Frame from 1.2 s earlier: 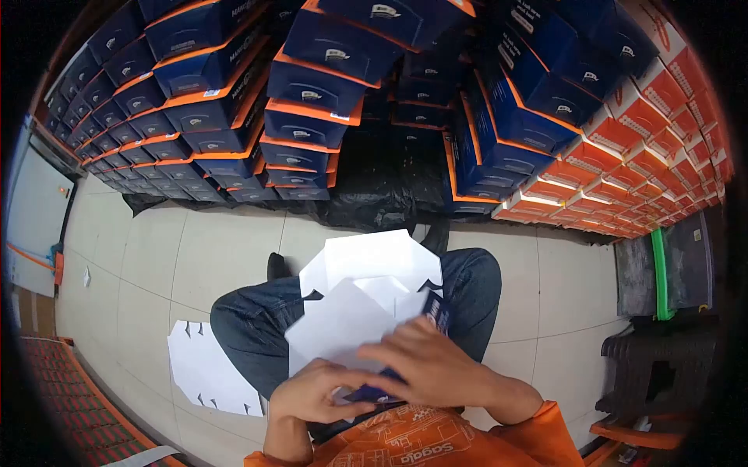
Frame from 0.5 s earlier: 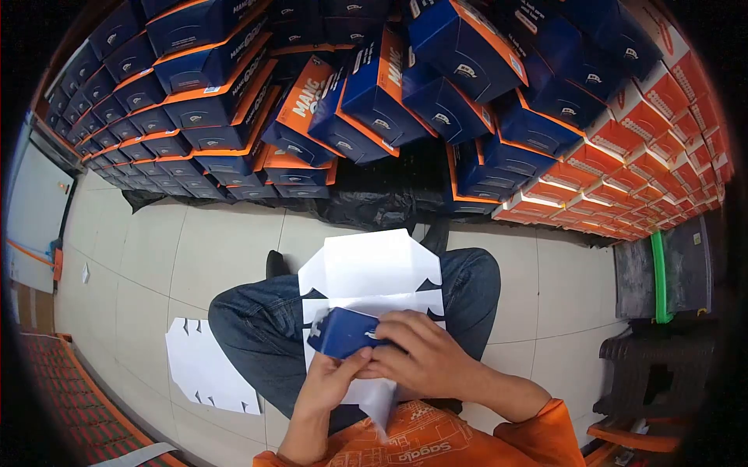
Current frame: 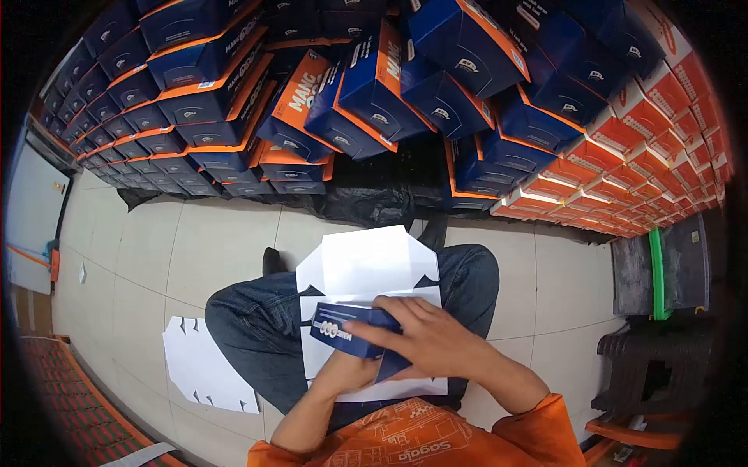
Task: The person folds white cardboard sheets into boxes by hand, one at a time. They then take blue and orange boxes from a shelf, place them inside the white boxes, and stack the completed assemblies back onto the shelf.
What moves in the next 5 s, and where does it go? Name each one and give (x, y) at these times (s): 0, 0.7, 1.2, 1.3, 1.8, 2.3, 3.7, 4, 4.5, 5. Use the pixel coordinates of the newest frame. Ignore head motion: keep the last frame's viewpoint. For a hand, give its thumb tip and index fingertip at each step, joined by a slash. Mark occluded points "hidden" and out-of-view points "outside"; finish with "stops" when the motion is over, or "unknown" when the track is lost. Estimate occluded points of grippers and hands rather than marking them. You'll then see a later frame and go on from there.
blue and orange box folded from a white-backed sheet: (360, 339) (366, 366) (386, 369) (351, 347) stops
orange and blue Mang Katsu box: (383, 84) (383, 84) (383, 84) (383, 84) (367, 26) outside (478, 374) (393, 393) stops
orange and blue Mang Katsu box: (341, 121) (341, 121) (341, 121) (341, 121) (351, 97) (299, 79) (442, 334) (436, 339) stops
orange and blue Mang Katsu box: (470, 44) (470, 44) (470, 44) (470, 44) (470, 44) (470, 44) (389, 126) (387, 129) (422, 116) (415, 147)
left hand: (382, 350)/(381, 318) (349, 388)/(352, 304) (356, 332)/(359, 300) (335, 278)/(325, 254) (334, 87)/(305, 68) (301, 102)/(228, 72) (369, 213)/(340, 194) (378, 159)/(340, 153) (399, 204)/(387, 165) (385, 184)/(375, 156)
right hand: (389, 370)/(361, 322) (383, 377)/(377, 333) (445, 239)/(423, 234) (474, 183)/(439, 171) (426, 71)/(403, 68) (307, 37)/(356, 33) (516, 337)/(518, 329) (428, 173)/(436, 177) (410, 170)/(447, 159) (426, 172)/(438, 176)

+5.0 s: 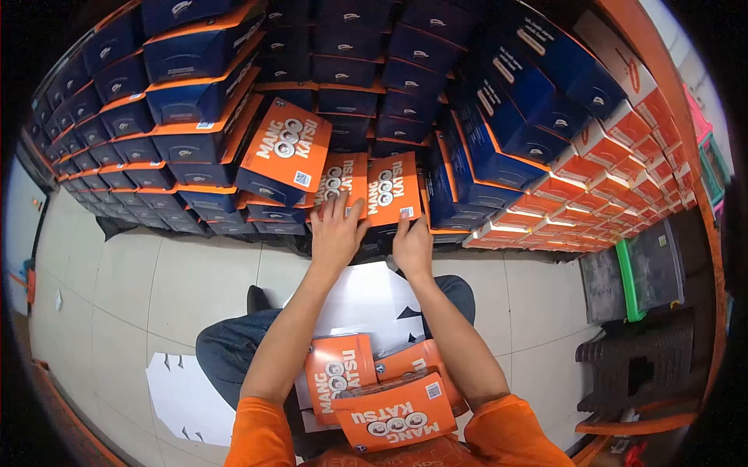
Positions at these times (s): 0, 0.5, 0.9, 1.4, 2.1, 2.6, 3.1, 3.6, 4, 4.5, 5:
orange and blue Mang Katsu box: (395, 414) (395, 414) (395, 414) (333, 419) (396, 240) (433, 186) (422, 214) (407, 176) (409, 175) (415, 174) (421, 176)
orange and blue Mang Katsu box: (415, 364) (415, 364) (416, 376) (444, 267) (349, 168) stops
left hand: (367, 225)/(358, 200) (390, 229)/(397, 200) (381, 342)/(377, 307) (312, 429)/(313, 369) (332, 232)/(320, 195) (317, 186)/(305, 142) (390, 242)/(379, 211) (311, 203)/(318, 171) (387, 239)/(400, 187) (401, 217)/(403, 188) (398, 226)/(411, 188)
right hand: (404, 213)/(415, 216) (440, 292)/(432, 294) (438, 415)/(449, 381) (449, 299)/(468, 262) (410, 274)/(451, 219) (446, 223)/(483, 176) (451, 259)/(500, 209) (409, 190)/(435, 183) (414, 200)/(425, 206) (448, 236)/(455, 230) (436, 245)/(437, 235)

